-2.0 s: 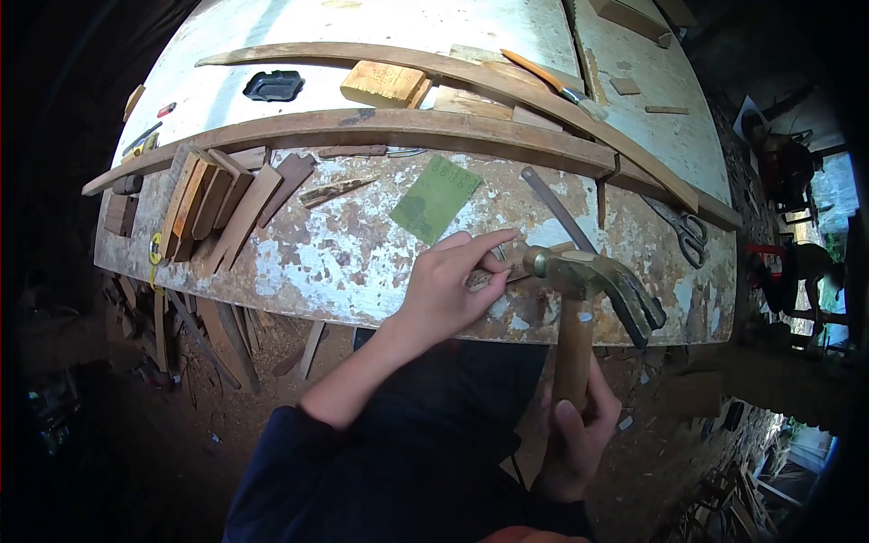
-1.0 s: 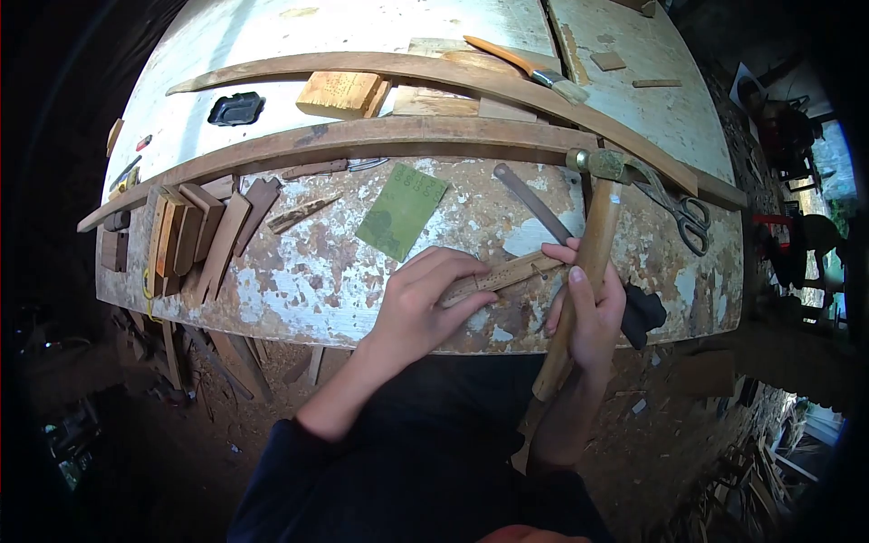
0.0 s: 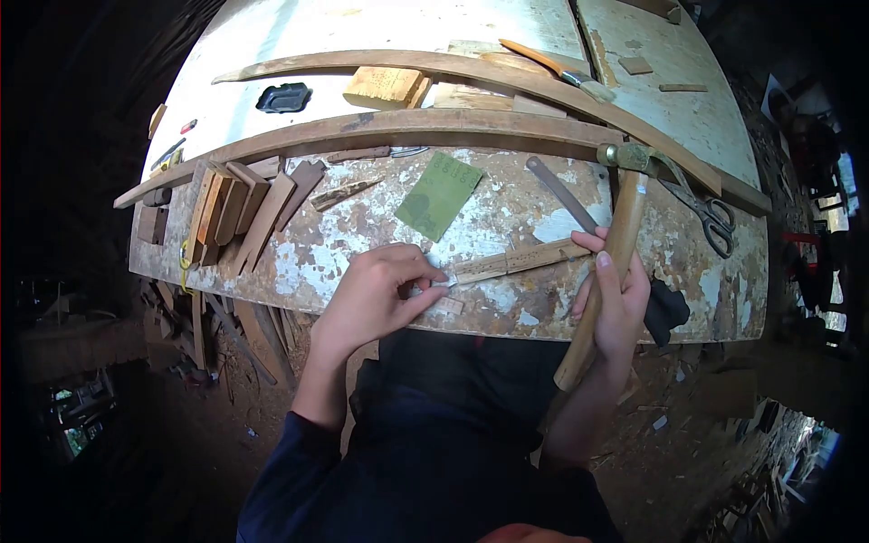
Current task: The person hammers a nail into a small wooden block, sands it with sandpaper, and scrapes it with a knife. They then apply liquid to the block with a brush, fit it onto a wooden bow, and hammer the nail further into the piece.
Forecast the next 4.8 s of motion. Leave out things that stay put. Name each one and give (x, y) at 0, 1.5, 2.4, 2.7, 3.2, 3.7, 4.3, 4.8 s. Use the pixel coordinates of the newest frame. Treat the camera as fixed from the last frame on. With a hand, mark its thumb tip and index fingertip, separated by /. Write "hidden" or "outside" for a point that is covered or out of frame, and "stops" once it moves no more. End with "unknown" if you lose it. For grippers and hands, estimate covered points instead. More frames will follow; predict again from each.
claw hammer with wooden handle: (619, 244) hidden (620, 248) (621, 246) (622, 244) (621, 246) (623, 246) (594, 318)
flat narrow wooden block: (519, 259) hidden (532, 254) (536, 253) (538, 252) (538, 253) (542, 254) (531, 256)
left hand: (439, 290)/(438, 282) (443, 333)/(440, 330) (488, 259)/(509, 242) (509, 250)/(526, 232) (506, 247)/(517, 234) (507, 248)/(522, 236) (511, 253)/(525, 242) (511, 253)/(522, 218)

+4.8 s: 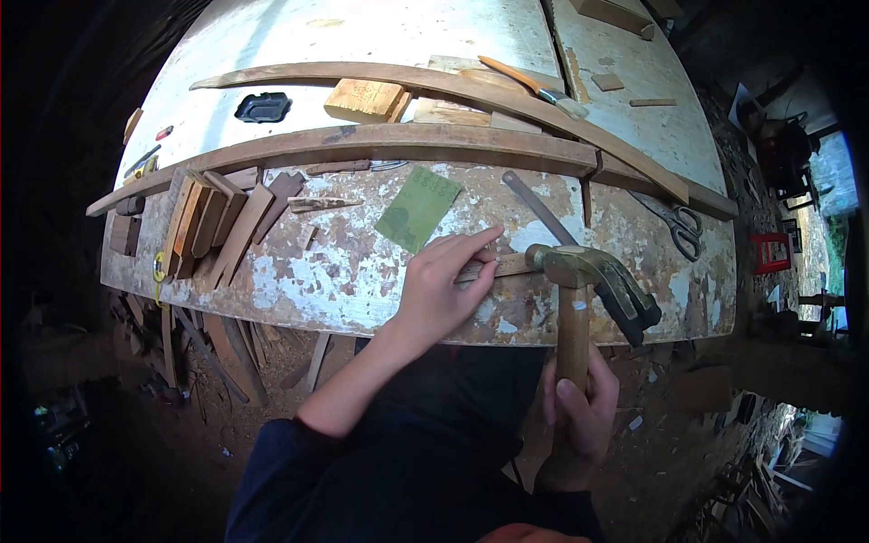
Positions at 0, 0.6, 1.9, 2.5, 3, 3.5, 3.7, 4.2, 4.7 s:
claw hammer with wooden handle: (573, 322) (583, 332) (577, 331) (539, 316) (605, 273) (594, 258) stops
left hand: (490, 263)/(502, 230) (489, 266)/(496, 223) (490, 270)/(494, 230) (491, 269)/(494, 228) (498, 276)/(507, 263) stops
right hand: (564, 380)/(559, 331) (547, 391)/(549, 327) (548, 397)/(550, 340) (542, 377)/(543, 329) (602, 275)/(601, 244) (580, 269)/(582, 241) stops

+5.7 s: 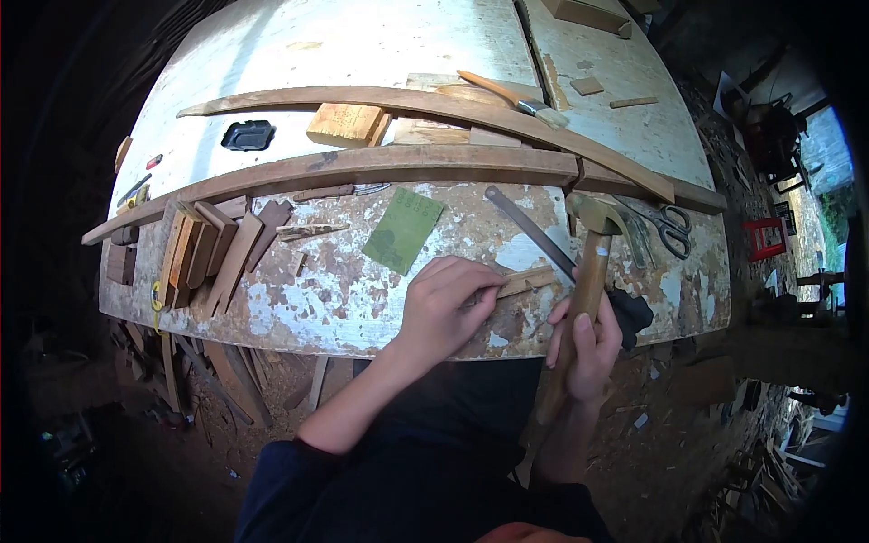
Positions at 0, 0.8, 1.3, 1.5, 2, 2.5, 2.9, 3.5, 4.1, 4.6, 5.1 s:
claw hammer with wooden handle: (588, 291) (550, 353) (542, 344) (560, 366) (542, 342) (574, 377) (541, 346) (564, 354) (583, 286) (570, 275) (569, 278)
left hand: (491, 288)/(498, 280) (491, 288)/(494, 238) (490, 288)/(493, 237) (489, 288)/(492, 237) (489, 288)/(492, 236) (490, 291)/(494, 237) (490, 290)/(494, 235) (489, 291)/(492, 237) (499, 289)/(496, 281) (499, 294)/(502, 280) (493, 287)/(500, 275)
right hand: (582, 312)/(572, 280) (545, 380)/(525, 330) (545, 377)/(527, 333) (558, 397)/(532, 338) (552, 373)/(527, 331) (560, 405)/(536, 341) (558, 378)/(531, 328) (562, 381)/(536, 331) (593, 278)/(582, 244) (570, 268)/(565, 238) (570, 269)/(566, 239)

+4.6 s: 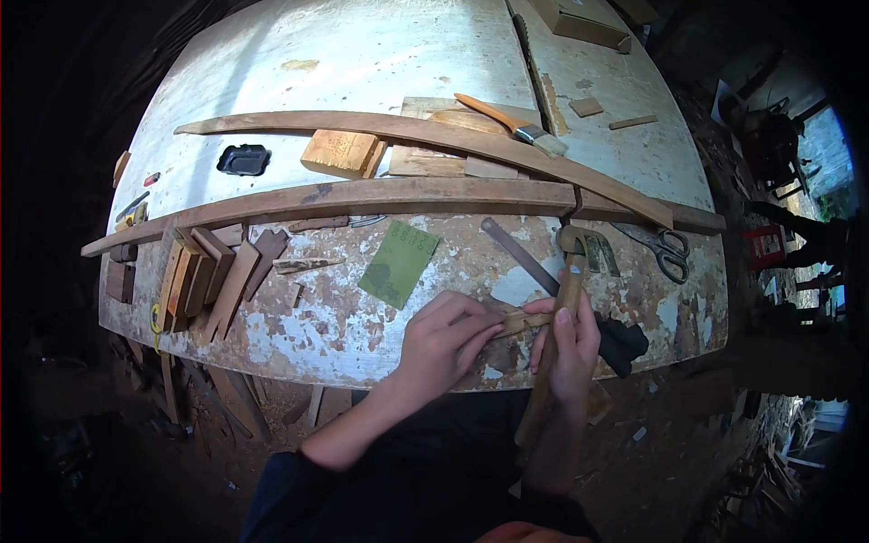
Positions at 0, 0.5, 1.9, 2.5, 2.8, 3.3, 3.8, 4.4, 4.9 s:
claw hammer with wooden handle: (565, 310) (564, 313) (565, 312) (564, 315) (565, 315) (567, 329) (536, 396) (528, 395) (551, 420)
left hand: (493, 330)/(497, 317) (488, 323)/(495, 312) (488, 327)/(499, 317) (492, 336)/(506, 323) (493, 333)/(506, 322) (492, 328)/(505, 306) (491, 330)/(504, 291) (491, 330)/(500, 287) (489, 332)/(498, 286)
right hand: (565, 304)/(561, 272) (565, 305)/(562, 273) (566, 306)/(561, 275) (565, 306)/(560, 275) (560, 309)/(563, 274) (565, 328)/(567, 288) (529, 420)/(528, 369) (536, 427)/(525, 379) (536, 448)/(527, 392)

